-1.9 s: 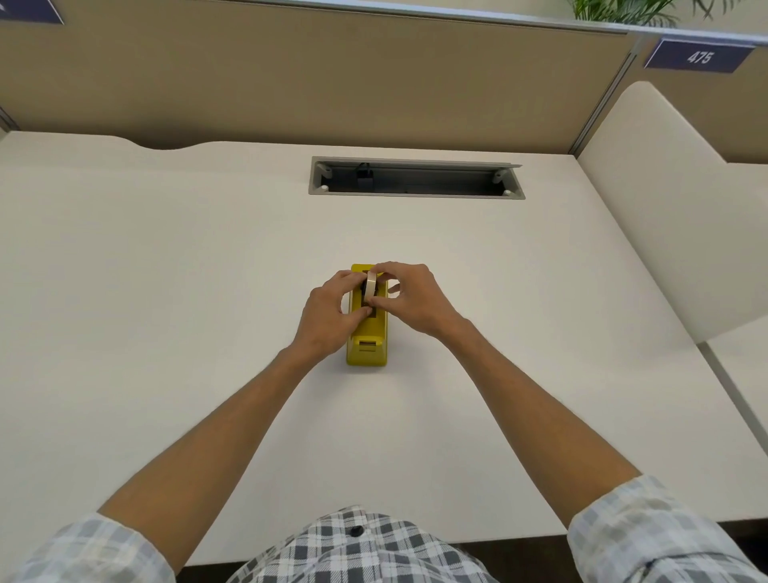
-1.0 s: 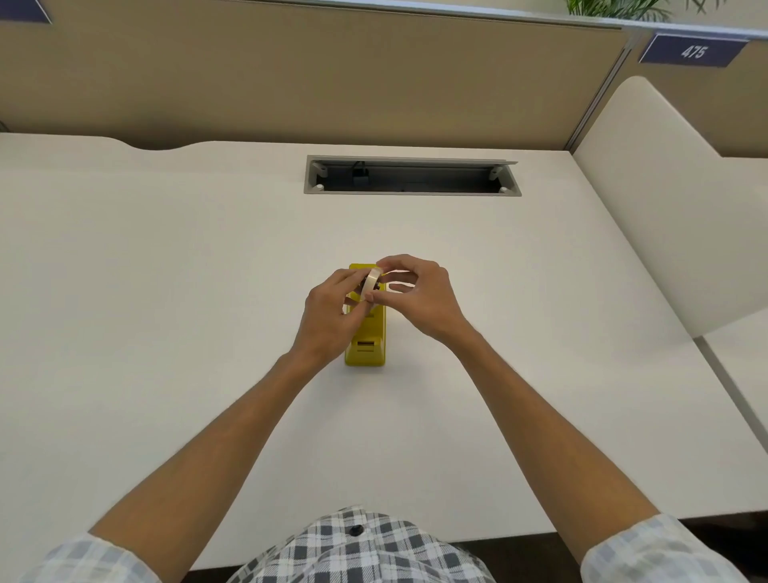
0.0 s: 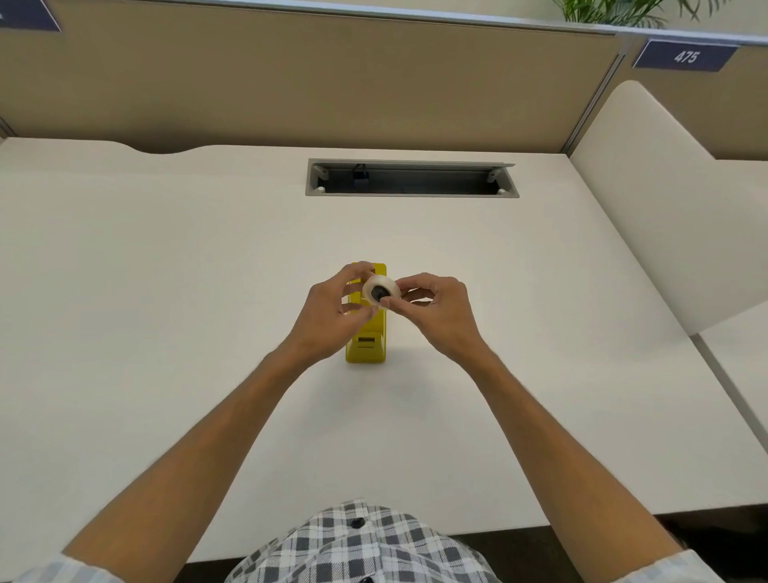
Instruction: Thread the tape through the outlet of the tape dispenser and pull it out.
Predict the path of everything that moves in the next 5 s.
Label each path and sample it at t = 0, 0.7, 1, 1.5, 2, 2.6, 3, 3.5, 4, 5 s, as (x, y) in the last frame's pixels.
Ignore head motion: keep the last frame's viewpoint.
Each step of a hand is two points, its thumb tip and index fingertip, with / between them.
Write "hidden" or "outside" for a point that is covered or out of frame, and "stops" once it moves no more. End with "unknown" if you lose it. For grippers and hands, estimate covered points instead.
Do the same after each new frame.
clear tape roll with black hub: (380, 291) (382, 302) (377, 293) (371, 286) (369, 281) (369, 283) (367, 286) (367, 290) stops
left hand: (375, 307)/(375, 268) (378, 321)/(382, 276) (373, 313)/(377, 270) (365, 302)/(375, 267) (363, 296)/(369, 263) (359, 301)/(369, 270) (362, 300)/(369, 275) (360, 309)/(372, 280) (367, 305)/(371, 279) (370, 301)/(372, 274)
right hand: (384, 301)/(389, 292) (377, 306)/(385, 304) (370, 298)/(381, 300) (366, 287)/(377, 294) (363, 282)/(374, 289) (362, 285)/(374, 296) (362, 283)/(374, 289) (358, 292)/(370, 288) (367, 291)/(370, 289) (370, 285)/(366, 286)

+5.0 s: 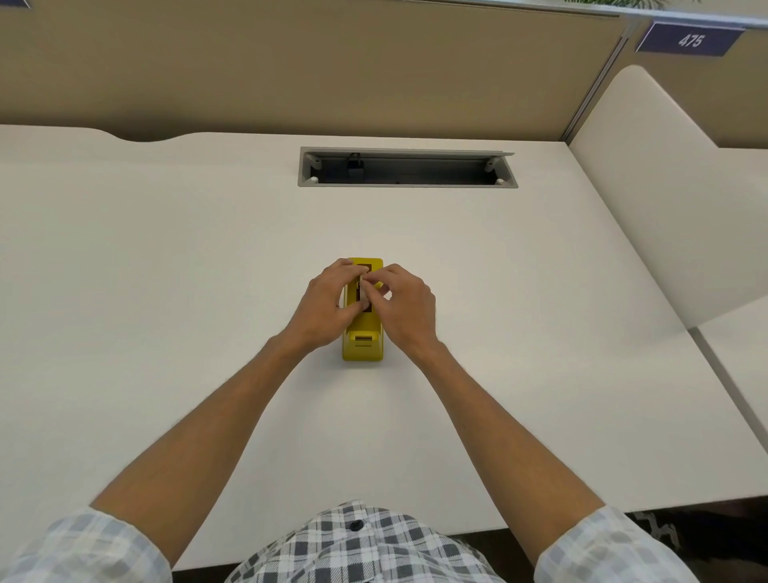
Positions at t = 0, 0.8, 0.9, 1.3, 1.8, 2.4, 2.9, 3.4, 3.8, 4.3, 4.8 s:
left hand: (367, 298)/(369, 270) (367, 296)/(369, 273) (367, 296)/(370, 272) (355, 304)/(357, 268) (357, 303)/(356, 268) (356, 299)/(356, 264) (357, 300)/(352, 266) (357, 301)/(352, 269) (355, 302)/(351, 268) (363, 330)/(359, 323) (365, 340)/(357, 324)
right hand: (366, 282)/(362, 283) (368, 277)/(369, 280) (368, 277)/(369, 280) (368, 280)/(368, 284) (368, 296)/(370, 297) (368, 310)/(369, 310) (371, 330)/(372, 332) (371, 339)/(372, 336) (369, 345)/(372, 343) (370, 346)/(372, 342) (371, 352)/(374, 347)

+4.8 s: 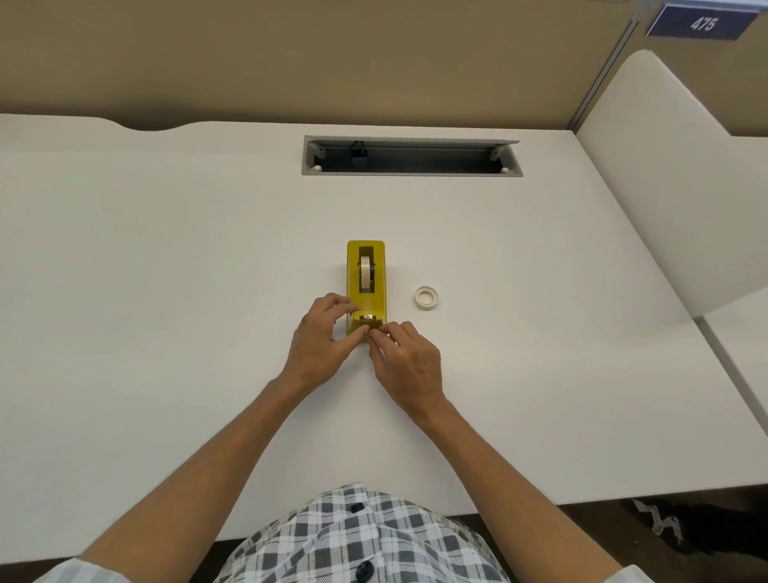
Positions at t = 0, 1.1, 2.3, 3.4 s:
left hand: (367, 326)/(359, 310) (366, 330)/(358, 308) (366, 332)/(356, 308) (348, 337)/(348, 303)
right hand: (373, 337)/(376, 333) (372, 299)/(371, 289) (378, 282)/(378, 280) (386, 282)/(378, 256)

